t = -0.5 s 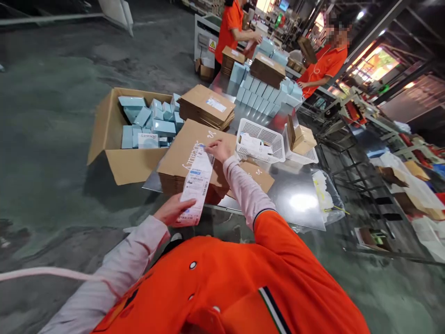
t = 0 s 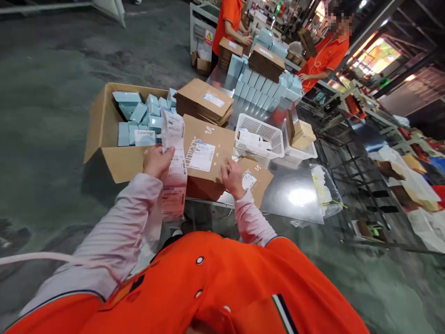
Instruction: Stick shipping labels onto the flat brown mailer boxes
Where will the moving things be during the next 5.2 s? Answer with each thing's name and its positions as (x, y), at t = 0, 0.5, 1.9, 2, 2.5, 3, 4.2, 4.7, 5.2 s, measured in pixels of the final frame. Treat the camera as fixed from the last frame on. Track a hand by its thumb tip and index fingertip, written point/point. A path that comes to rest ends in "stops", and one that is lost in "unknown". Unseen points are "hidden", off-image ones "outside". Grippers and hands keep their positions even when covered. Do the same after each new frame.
strip of shipping labels: (197, 172) (201, 159) (183, 199) (179, 192) (185, 156) (227, 182) (196, 186) (199, 175) (203, 161)
flat brown mailer box: (203, 151) (262, 158) (253, 179) (253, 179) (253, 179) hidden hidden hidden hidden
flat brown mailer box: hidden (201, 152) (201, 152) (201, 152) (215, 149) (258, 183) (258, 183) (258, 183) hidden
flat brown mailer box: hidden hidden hidden hidden hidden (197, 152) (197, 152) (206, 156) (260, 161)
right hand: (216, 170)/(216, 165) (280, 179)/(284, 175) (192, 171)/(191, 158) (193, 186)/(186, 178) (236, 168)/(240, 161) (233, 189)/(231, 182) (204, 148)/(213, 138) (214, 175)/(213, 173) (271, 175)/(276, 172)

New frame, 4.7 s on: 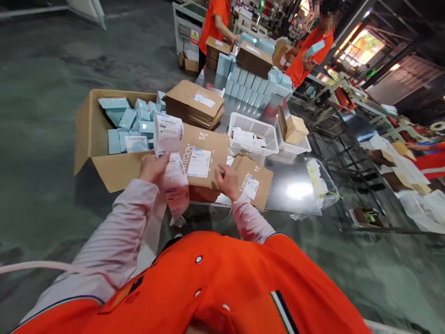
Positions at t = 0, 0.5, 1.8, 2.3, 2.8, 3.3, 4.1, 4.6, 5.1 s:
strip of shipping labels: (194, 177) (196, 163) (191, 201) (181, 170) (198, 160) (198, 198) (190, 194) (172, 164) hidden
flat brown mailer box: (200, 158) (253, 158) (251, 177) (251, 177) hidden hidden hidden hidden hidden
flat brown mailer box: hidden (200, 157) (200, 157) (199, 155) (257, 166) (252, 179) (252, 179) (252, 179) hidden
flat brown mailer box: hidden hidden hidden hidden (191, 158) (191, 158) (191, 158) (198, 158) (252, 166)
right hand: (209, 176)/(208, 174) (266, 172)/(271, 168) (190, 157)/(194, 143) (215, 172)/(224, 165) (263, 182)/(271, 175) (200, 191)/(200, 184) (193, 153)/(199, 142) (211, 177)/(216, 170) (263, 180)/(269, 175)

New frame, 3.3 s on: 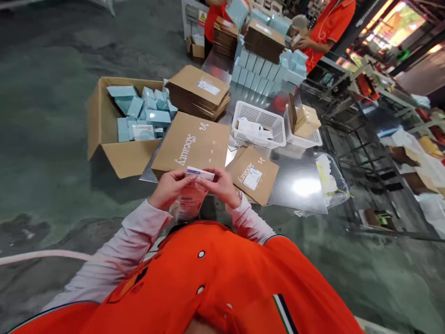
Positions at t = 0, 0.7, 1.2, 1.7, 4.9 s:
strip of shipping labels: (193, 188) (189, 183) (171, 152) hidden (193, 183)
flat brown mailer box: (193, 146) (193, 146) (198, 148) (254, 158) hidden
left hand: (199, 177)/(196, 177) (187, 203)/(190, 200) (169, 144)/(164, 147) unknown
right hand: (195, 181)/(197, 174) (193, 142)/(200, 131) (210, 167)/(216, 160) (265, 173)/(272, 168) (192, 156)/(193, 156)

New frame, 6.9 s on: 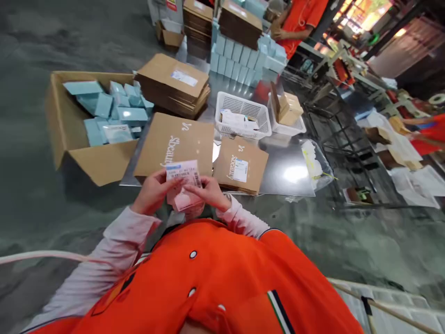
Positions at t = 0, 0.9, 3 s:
strip of shipping labels: (184, 184) (175, 189) hidden
left hand: (188, 181)/(184, 177) (176, 213)/(175, 212) unknown
right hand: (184, 184)/(186, 180) (173, 148)/(178, 132) (215, 181)/(216, 172)

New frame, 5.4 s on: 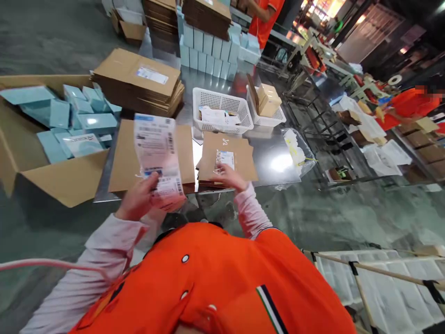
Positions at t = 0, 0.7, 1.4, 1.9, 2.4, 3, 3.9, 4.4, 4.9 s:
strip of shipping labels: (159, 160) (159, 196) (126, 205) hidden hidden (161, 192) (143, 169) (133, 156) (173, 177)
flat brown mailer box: (149, 155) (149, 155) (149, 155) (195, 158) (228, 160) (228, 160) (228, 160) (228, 160) hidden
flat brown mailer box: hidden hidden hidden hidden (149, 157) (149, 157) (149, 157) (176, 141) (228, 156)
left hand: (164, 176)/(164, 181) (153, 179)/(148, 192) (132, 214)/(136, 221) unknown
right hand: (211, 178)/(213, 168) (151, 174)/(152, 174) (154, 192)/(146, 179) unknown

